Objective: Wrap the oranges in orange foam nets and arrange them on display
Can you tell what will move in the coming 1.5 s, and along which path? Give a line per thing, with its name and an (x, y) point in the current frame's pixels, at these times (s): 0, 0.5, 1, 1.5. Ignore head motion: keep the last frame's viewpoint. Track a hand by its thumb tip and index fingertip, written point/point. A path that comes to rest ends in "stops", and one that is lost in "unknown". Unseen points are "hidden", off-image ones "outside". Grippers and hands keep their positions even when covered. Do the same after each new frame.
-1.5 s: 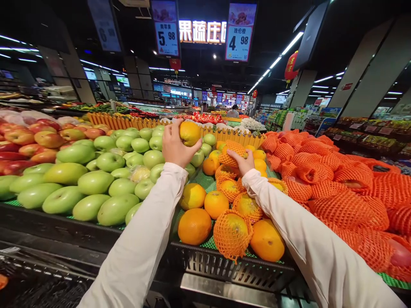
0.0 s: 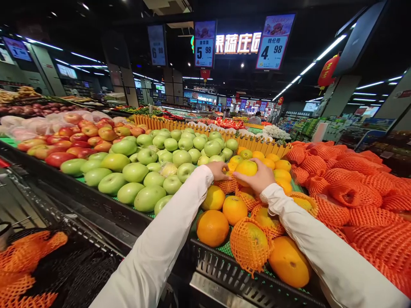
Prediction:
orange: (247, 170) (240, 182) (239, 180) (240, 177)
orange foam net: hidden hidden outside (85, 172)
left hand: (230, 178)/(227, 172) (216, 176)/(219, 169) (14, 265)/outside (145, 183)/(134, 159)
right hand: (233, 175)/(247, 163) (233, 196)/(238, 172) (235, 184)/(239, 171) (234, 183)/(242, 168)

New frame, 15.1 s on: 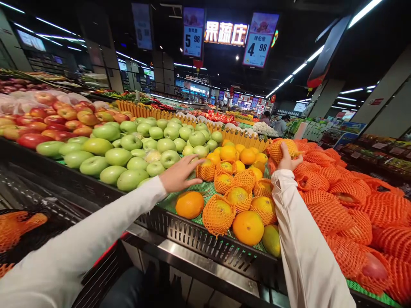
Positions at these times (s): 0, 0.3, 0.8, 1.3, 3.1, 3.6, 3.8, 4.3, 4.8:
orange in foam net: (206, 170) (196, 175) (205, 179) hidden (206, 166) stops
orange: (281, 151) (249, 144) (237, 151) (213, 166) (224, 182) stops
orange foam net: (280, 151) (247, 144) (235, 151) (211, 167) (223, 185) stops
orange: hidden hidden hidden hidden hidden (233, 154) (232, 155) (230, 147) (245, 162)
orange foam net: hidden hidden hidden hidden (155, 139) (258, 164) (261, 168) (261, 171) (264, 170)
left hand: (202, 182)/(204, 162) (140, 220)/(149, 200) (210, 185)/(209, 172) (208, 174)/(216, 163) (185, 140)/(176, 123) (235, 150)/(235, 146) (235, 159)/(233, 145) (233, 149)/(230, 137) (239, 170)/(251, 152)
right hand: (284, 144)/(298, 152) (237, 159)/(246, 134) (230, 142)/(244, 144) (206, 169)/(216, 153) (265, 152)/(265, 154) (262, 155)/(259, 156) (269, 154)/(265, 156) (267, 154)/(269, 154) (280, 161)/(281, 157)

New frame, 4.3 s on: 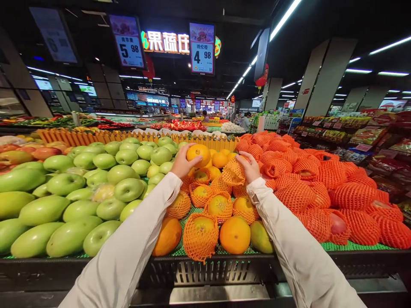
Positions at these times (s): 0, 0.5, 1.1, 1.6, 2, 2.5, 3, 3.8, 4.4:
orange: (198, 156) (217, 167) (236, 188) (235, 189) (231, 188) (234, 190) (233, 189) (233, 176) (226, 168)
orange foam net: (234, 172) (237, 169) (249, 164) (250, 165) (243, 180) (241, 186) (233, 184) (231, 179) (226, 168)
left hand: (201, 157)/(196, 145) (213, 177)/(220, 156) (241, 204)/(241, 177) (239, 196)/(239, 183) (232, 172)/(233, 170) (235, 178)/(225, 181) (229, 180)/(219, 182) (227, 167)/(220, 162) (221, 161)/(209, 150)
right hand: (234, 155)/(238, 153) (248, 157)/(248, 153) (260, 154)/(261, 148) (247, 149)/(244, 142) (230, 160)/(224, 155) (238, 177)/(236, 180) (230, 170)/(234, 178) (233, 184)/(227, 165) unknown

